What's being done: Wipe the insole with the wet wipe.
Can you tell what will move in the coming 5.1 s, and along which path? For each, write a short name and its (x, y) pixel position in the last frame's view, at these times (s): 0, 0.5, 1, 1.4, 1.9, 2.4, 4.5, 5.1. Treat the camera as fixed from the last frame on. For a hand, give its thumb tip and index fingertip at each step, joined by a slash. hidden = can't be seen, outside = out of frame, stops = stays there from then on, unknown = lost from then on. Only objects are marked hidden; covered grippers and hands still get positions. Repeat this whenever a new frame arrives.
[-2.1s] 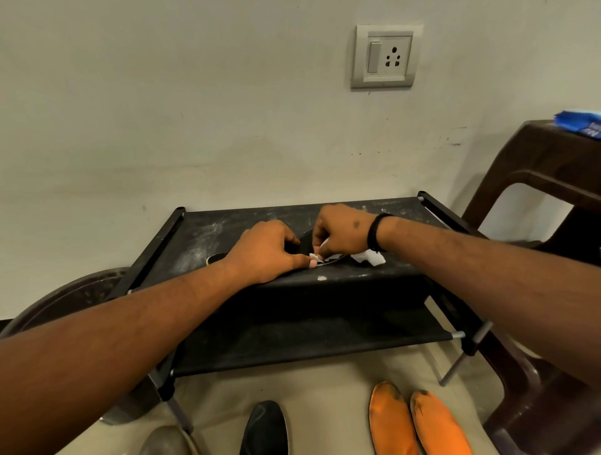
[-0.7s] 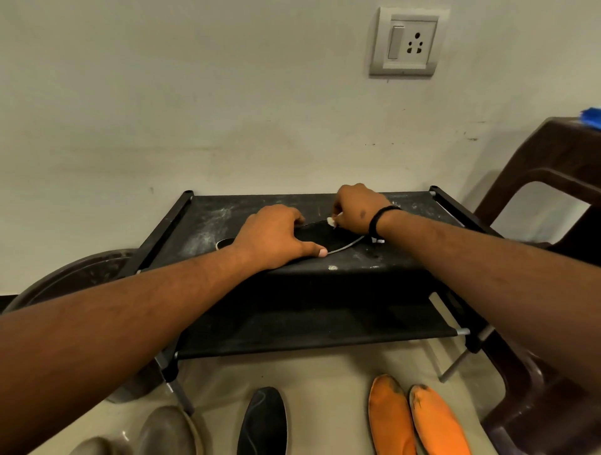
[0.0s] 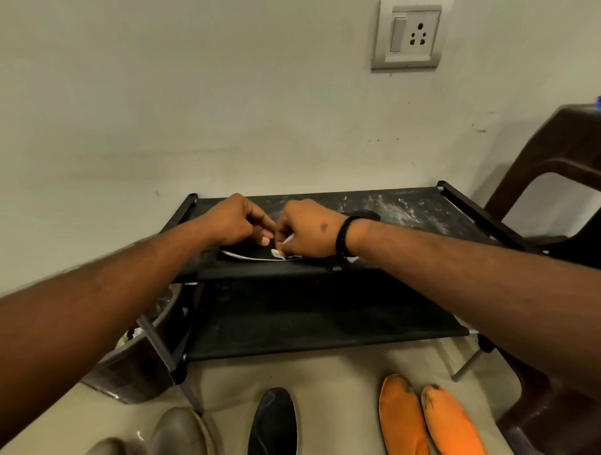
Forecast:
plain black insole: (268, 250) (302, 242) (294, 243) (306, 220) (326, 221) (357, 420) (336, 432) (335, 430)
dark insole with wavy white mark: (273, 428) (273, 428) (273, 428) (273, 428) (273, 428) (273, 428) (273, 428) outside
white wet wipe: (281, 251) (350, 218) (326, 232) (406, 217) (453, 285) outside outside outside
left hand: (257, 244)/(275, 235) (263, 247)/(274, 234) (279, 239)/(281, 230) (298, 208)/(291, 210) (316, 227)/(306, 236) outside outside outside
right hand: (278, 246)/(279, 251) (352, 214)/(356, 209) (305, 217)/(305, 220) (364, 194)/(368, 199) (384, 250)/(388, 251) outside outside outside

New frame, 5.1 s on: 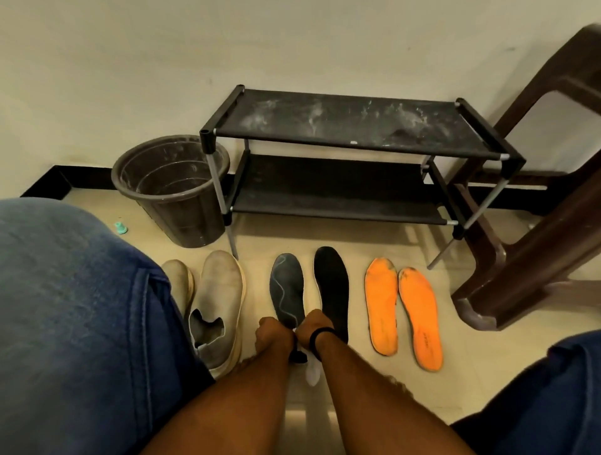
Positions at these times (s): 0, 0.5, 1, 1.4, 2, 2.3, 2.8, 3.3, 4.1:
dark insole with wavy white mark: (289, 305) (293, 305) (301, 276) (264, 218) (298, 133) (313, 141) (315, 160) (339, 148) (344, 149)
white wet wipe: (313, 370) (321, 365) (335, 331) (323, 227) (401, 99) (420, 120) (412, 118) (397, 128) (395, 125)
left hand: (287, 331)/(270, 330) (293, 335)/(281, 336) (292, 291)/(280, 285) (306, 154)/(296, 131) (381, 53)/(376, 52) (385, 98)/(380, 95) (369, 138)/(368, 129) (361, 138)/(364, 129) (362, 137)/(361, 132)
right hand: (296, 326)/(306, 323) (302, 336)/(314, 328) (311, 297)/(312, 296) (299, 199)/(306, 205) (374, 69)/(375, 70) (402, 100)/(404, 103) (395, 108)/(391, 108) (394, 124)/(391, 127) (395, 121)/(393, 122)

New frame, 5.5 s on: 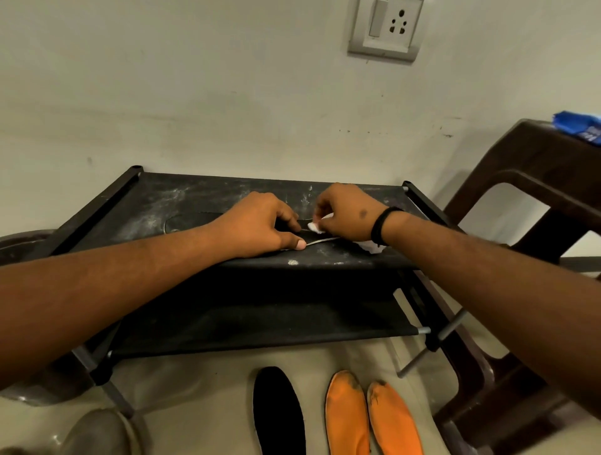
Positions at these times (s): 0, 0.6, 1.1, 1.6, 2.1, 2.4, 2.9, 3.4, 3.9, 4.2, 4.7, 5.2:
dark insole with wavy white mark: (284, 228) (283, 227) (284, 227) (284, 226) (283, 226) (283, 226) (280, 223) (274, 227) (263, 224) (263, 226) (269, 231) (262, 226)
white wet wipe: (322, 226) (349, 238) (333, 223) (365, 241) (336, 222) (332, 217) (307, 226) (309, 219) (292, 226) (299, 233) (308, 230) (291, 232)
left hand: (304, 242)/(304, 231) (304, 244)/(303, 233) (303, 243)/(302, 230) (304, 243)/(302, 230) (304, 243)/(302, 230) (306, 245)/(301, 231) (311, 244)/(287, 233) (295, 245)/(295, 223) (293, 244)/(285, 228) (288, 243)/(288, 227) (283, 245)/(287, 224) (284, 246)/(287, 227)
right hand: (323, 218)/(324, 219) (313, 228)/(313, 230) (331, 218)/(333, 221) (330, 228)/(331, 232) (333, 215)/(333, 217) (328, 216)/(328, 218) (297, 228)/(297, 230) (304, 218)/(306, 217) (285, 228)/(286, 232) (295, 231)/(293, 235) (304, 226)/(304, 229) (284, 233)/(287, 235)

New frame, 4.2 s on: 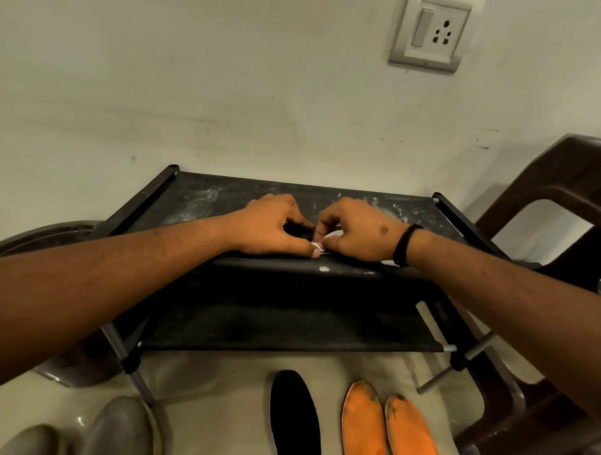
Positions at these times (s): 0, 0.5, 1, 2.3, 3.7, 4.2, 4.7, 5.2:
dark insole with wavy white mark: (296, 230) (301, 235) (295, 229) (300, 234) (290, 225) (307, 237) (313, 115) (343, 223)
white wet wipe: (330, 238) (338, 236) (322, 237) (371, 252) (307, 229) (368, 229) (396, 170) (373, 215)
left hand: (321, 248)/(318, 232) (317, 250)/(317, 229) (317, 251)/(318, 232) (317, 253)/(314, 213) (316, 252)/(317, 225) (319, 238)/(317, 210) (295, 98)/(284, 95) (310, 212)/(295, 254)
right hand: (325, 236)/(323, 240) (335, 232)/(334, 235) (315, 238)/(318, 240) (340, 240)/(342, 244) (305, 228)/(306, 232) (338, 205)/(339, 210) (375, 120)/(367, 122) (365, 209)/(368, 213)

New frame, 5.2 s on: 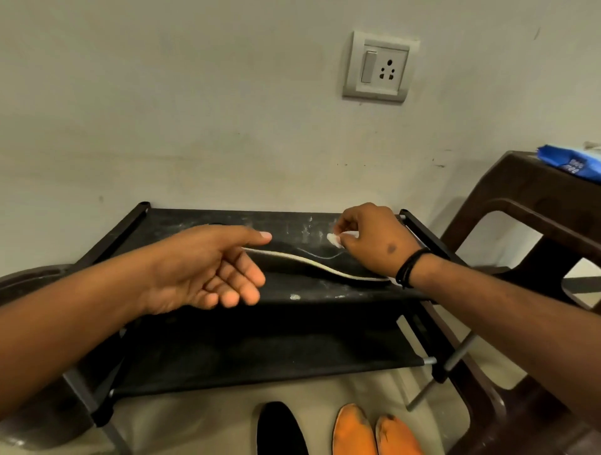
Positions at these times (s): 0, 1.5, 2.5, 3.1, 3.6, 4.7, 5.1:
dark insole with wavy white mark: (305, 253) (290, 256) (286, 259) (293, 251) (284, 251) (295, 251) (295, 251)
white wet wipe: (340, 239) (293, 253) (284, 253) (315, 238) (301, 256) (333, 255) (329, 240)
left hand: (272, 246)/(261, 288) (299, 273)/(293, 241) (297, 271)/(289, 239) (299, 269)/(287, 227) (299, 269)/(287, 230) stops
right hand: (332, 234)/(336, 238) (291, 253)/(293, 255) (282, 252)/(280, 255) (318, 235)/(317, 239) (294, 257)/(295, 262) (327, 249)/(327, 254) (325, 237)/(324, 240)

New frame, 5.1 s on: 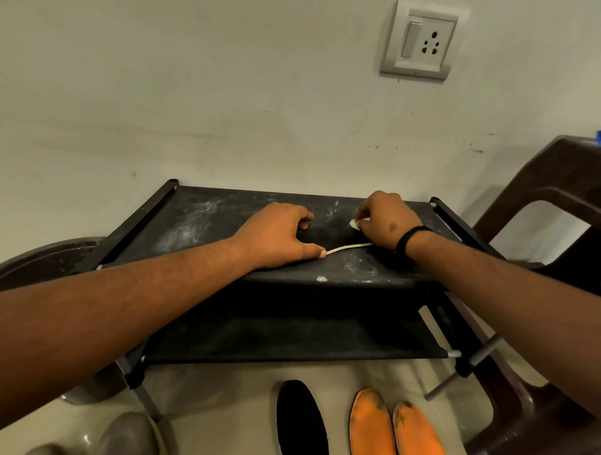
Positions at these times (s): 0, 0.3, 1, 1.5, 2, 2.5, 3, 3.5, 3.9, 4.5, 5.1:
dark insole with wavy white mark: (324, 233) (324, 233) (323, 233) (319, 234) (317, 239) (321, 236) (311, 235) (315, 234) (311, 235) (318, 238) (325, 245)
white wet wipe: (357, 223) (350, 223) (349, 213) (328, 221) (318, 230) (339, 225) (362, 255) (356, 250) (352, 257) (320, 225) (313, 235)
left hand: (328, 250)/(315, 214) (327, 249)/(315, 212) (329, 249)/(316, 212) (327, 249)/(315, 203) (328, 248)/(320, 199) (327, 247)/(318, 198) (325, 249)/(319, 201) (320, 254)/(319, 209) (299, 226)/(304, 195) (321, 247)/(313, 211) (324, 250)/(316, 213)
right hand: (353, 220)/(352, 223) (348, 221)/(343, 223) (354, 214)/(353, 211) (323, 223)/(325, 224) (317, 230)/(317, 234) (337, 226)/(337, 228) (317, 243)/(321, 248) (332, 234)/(334, 239) (318, 249)/(320, 252) (319, 222)/(323, 222) (321, 229)/(318, 232)

